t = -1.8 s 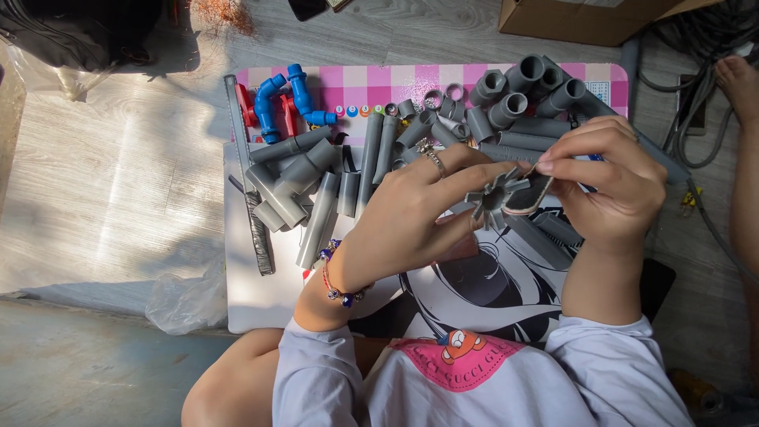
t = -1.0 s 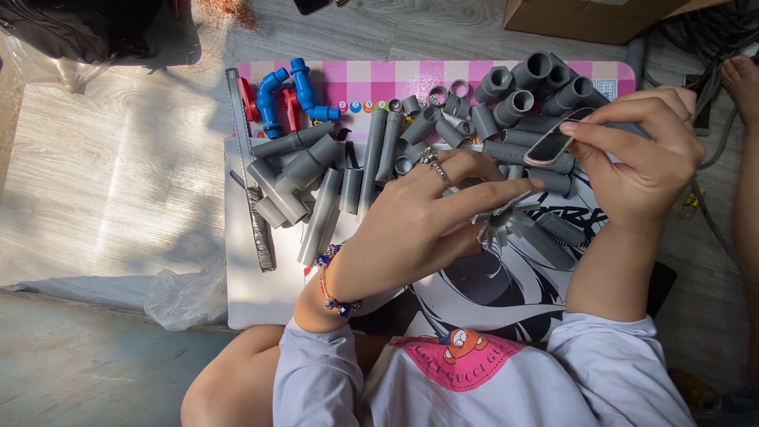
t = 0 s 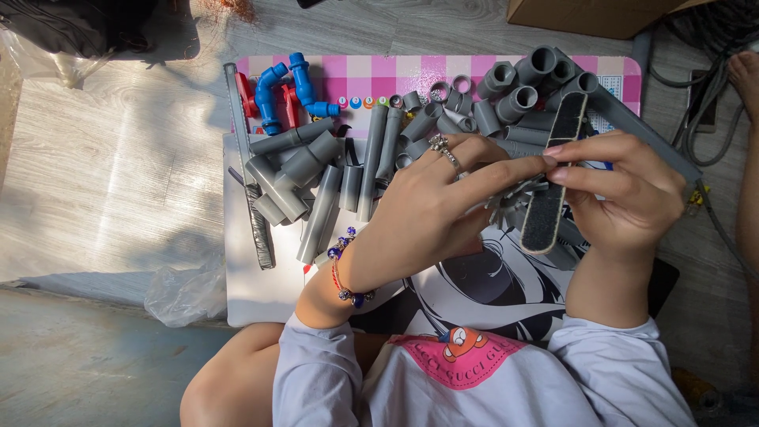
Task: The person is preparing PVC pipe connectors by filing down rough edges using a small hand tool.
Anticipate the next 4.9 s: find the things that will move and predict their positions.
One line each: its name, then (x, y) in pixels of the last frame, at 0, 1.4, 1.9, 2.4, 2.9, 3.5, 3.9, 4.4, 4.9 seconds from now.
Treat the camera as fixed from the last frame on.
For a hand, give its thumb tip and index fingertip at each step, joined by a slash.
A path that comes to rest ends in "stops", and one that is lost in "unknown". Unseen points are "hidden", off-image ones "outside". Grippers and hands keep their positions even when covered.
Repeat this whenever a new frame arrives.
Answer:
gray PVC pipe with star-shaped flared end: (510, 202) (512, 207) (515, 212) (514, 211) (523, 211) (517, 220) (518, 224) (519, 225) (513, 219)
black nail file: (554, 173) (551, 197) (557, 175) (555, 196) (560, 182) (564, 221) (559, 210) (560, 180) (591, 168)
left hand: (482, 205)/(540, 161) (481, 213)/(542, 168) (483, 221)/(550, 176) (483, 217)/(546, 173) (490, 213)/(554, 175) (498, 226)/(557, 186) (496, 223)/(556, 185) (498, 227)/(557, 187) (490, 223)/(552, 180)
right hand: (549, 162)/(559, 172) (566, 197)/(641, 171) (570, 180)/(644, 138) (571, 202)/(645, 169) (573, 183)/(642, 155) (579, 220)/(650, 193) (572, 208)/(641, 186) (571, 186)/(637, 163) (588, 165)/(632, 158)

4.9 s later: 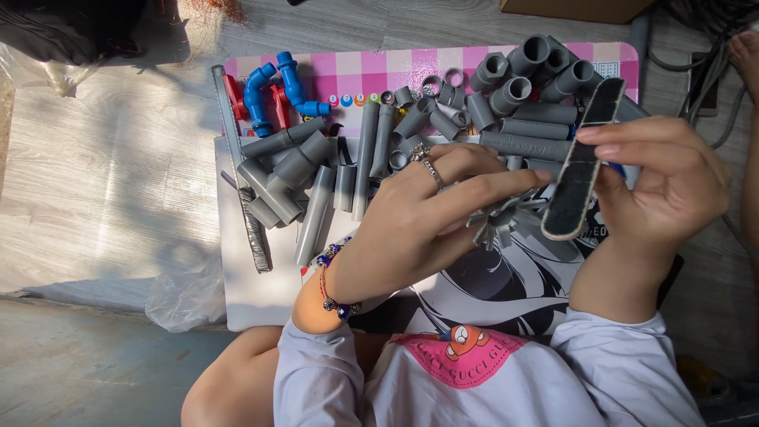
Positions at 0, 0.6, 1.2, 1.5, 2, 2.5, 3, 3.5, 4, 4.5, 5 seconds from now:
gray PVC pipe with star-shaped flared end: (503, 216) (507, 219) (510, 205) (506, 187) (486, 148) (491, 153) (494, 145) (487, 141) (487, 141) (501, 151) (504, 154)
black nail file: (584, 159) (578, 154) (559, 154) (550, 152) (532, 120) (540, 130) (542, 112) (583, 104) (569, 114) (549, 137) (561, 121)
left hand: (480, 220)/(541, 175) (481, 229)/(541, 186) (476, 213)/(546, 166) (477, 192)/(534, 148) (467, 164)/(512, 119) (471, 166)/(522, 120) (481, 167)/(526, 113) (474, 162)/(520, 104) (477, 167)/(493, 119) (479, 171)/(521, 126) (482, 171)/(527, 122)
right hand: (581, 156)/(625, 148) (566, 165)/(599, 156) (555, 153)/(578, 158) (541, 149)/(562, 153) (522, 128)/(538, 127) (530, 125)/(545, 126) (538, 90)/(551, 97) (591, 124)/(588, 73) (561, 113)/(565, 106) (537, 121)/(544, 131) (540, 117)/(544, 125)

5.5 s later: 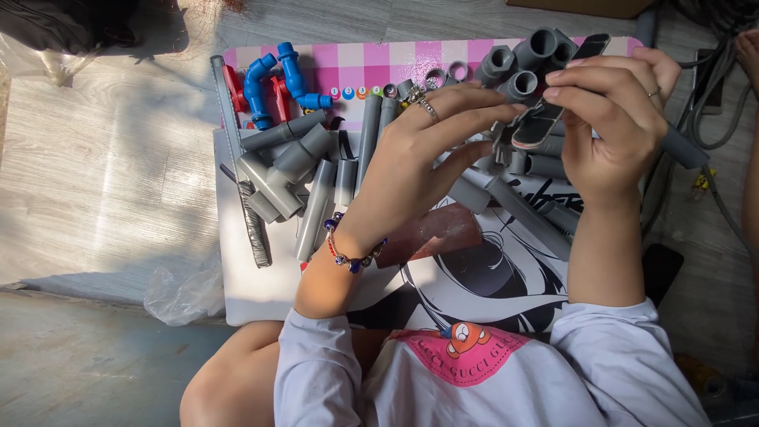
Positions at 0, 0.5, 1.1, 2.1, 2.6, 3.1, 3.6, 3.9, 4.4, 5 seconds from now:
gray PVC pipe with star-shaped flared end: (500, 134) (510, 154) (494, 145) (489, 133) (487, 129) (484, 121) (509, 120) (464, 104) (487, 109) (479, 104)
black nail file: (557, 95) (556, 122) (575, 100) (552, 154) (555, 166) (547, 160) (542, 153) (567, 155) (556, 153) (543, 161)
left hand: (485, 156)/(516, 113) (499, 177)/(512, 135) (489, 158)/(496, 127) (472, 139)/(476, 118) (475, 120)/(482, 115) (490, 124)/(494, 120) (508, 128)/(505, 133) (464, 107)/(463, 86) (481, 127)/(490, 98) (495, 112)/(498, 92)
right hand: (542, 89)/(543, 98) (532, 115)/(548, 114) (575, 110)/(578, 94) (559, 161)/(576, 116) (561, 165)/(572, 121) (549, 157)/(558, 115) (547, 149)/(555, 107) (572, 160)/(581, 126) (561, 155)/(569, 114) (551, 154)/(559, 116)

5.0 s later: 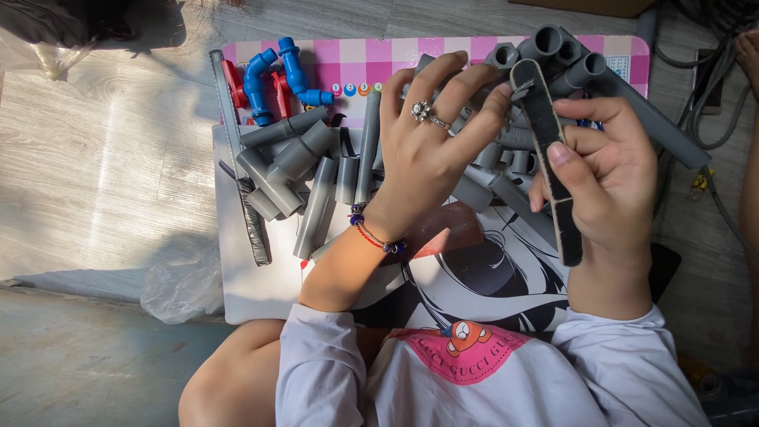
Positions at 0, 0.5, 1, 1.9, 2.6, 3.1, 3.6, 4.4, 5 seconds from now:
gray PVC pipe with star-shaped flared end: (486, 101) (497, 102) (500, 124) (493, 108) (495, 97) (496, 114) (510, 122) stops
black nail file: (549, 160) (595, 137) (560, 154) (545, 148) (571, 133) (577, 143) (578, 140) (573, 140) (568, 137)
left hand: (502, 109)/(506, 88) (488, 132)/(498, 81) (494, 135)/(509, 100) (494, 108)/(508, 101) (489, 129)/(491, 67) (505, 143)/(509, 96) (514, 141)/(528, 99) (514, 147)/(525, 90) (512, 143)/(522, 93)
right hand: (558, 153)/(567, 114) (599, 143)/(644, 86) (567, 154)/(572, 106) (549, 146)/(553, 99) (575, 142)/(597, 97) (580, 155)/(600, 111) (579, 149)/(601, 104) (581, 150)/(606, 106) (570, 147)/(599, 111)

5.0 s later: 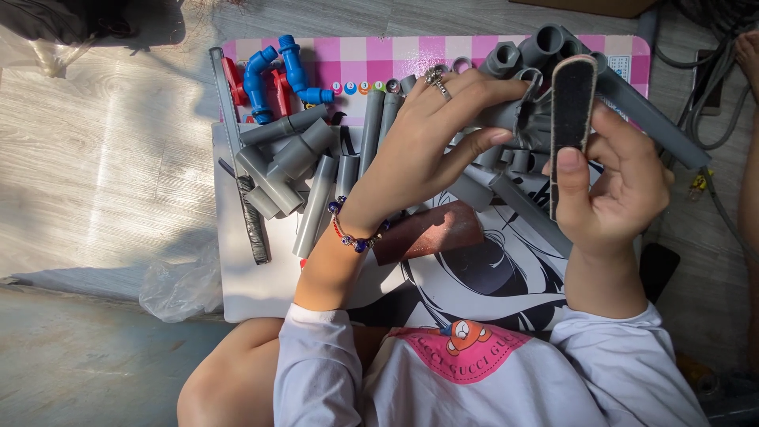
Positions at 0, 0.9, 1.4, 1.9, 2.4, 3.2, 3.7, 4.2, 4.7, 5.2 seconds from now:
gray PVC pipe with star-shaped flared end: (508, 116) (516, 122) (519, 126) (518, 129) (511, 128) (505, 161) (484, 188) (482, 179) (485, 163) (492, 179)
black nail file: (569, 135) (562, 141) (563, 134) (560, 135) (555, 142) (558, 173) (544, 191) (539, 187) (534, 173) (605, 127)
left hand: (514, 141)/(524, 90) (521, 146)/(532, 100) (520, 145)/(531, 97) (518, 147)/(529, 103) (514, 148)/(520, 104) (496, 170)/(510, 137) (485, 144)/(465, 163) (471, 134)/(476, 145) (471, 120)/(464, 155) (485, 118)/(453, 180)
right hand: (572, 145)/(601, 108) (565, 142)/(585, 101) (567, 137)/(582, 99) (566, 140)/(577, 100) (562, 146)/(575, 106) (569, 176)/(565, 133) (556, 193)/(544, 152) (549, 187)/(539, 152) (547, 176)/(551, 137) (607, 150)/(581, 132)

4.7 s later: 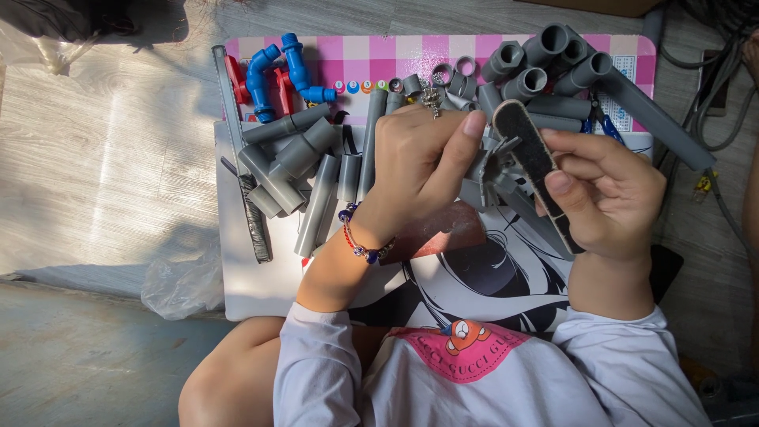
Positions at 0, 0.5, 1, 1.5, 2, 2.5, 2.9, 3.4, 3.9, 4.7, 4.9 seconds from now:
gray PVC pipe with star-shaped flared end: (489, 164) (496, 180) (492, 182) (491, 199) (502, 205) (508, 200) (510, 208) (497, 192) (496, 190) (505, 134) (517, 133)
black nail file: (538, 173) (611, 128) (531, 189) (545, 166) (556, 195) (554, 172) (559, 169) (559, 163) (619, 100) (594, 125) (593, 122)
left hand: (475, 120)/(468, 155) (489, 119)/(456, 181) (489, 121)/(466, 184) (501, 152)/(464, 194) (509, 161)/(486, 195) (514, 161)/(494, 189) (514, 168)/(491, 197) (500, 151)/(474, 186) (496, 156)/(475, 178) (524, 143)/(510, 113) (528, 140)/(514, 110)
right hand: (552, 177)/(556, 137) (613, 151)/(586, 132) (505, 183)/(529, 163) (529, 139)/(523, 147) (540, 173)/(539, 172) (519, 148)/(529, 155) (525, 146)/(533, 149) (531, 137)/(538, 138) (614, 105)/(595, 88) (583, 139)/(609, 98) (585, 135)/(606, 95)

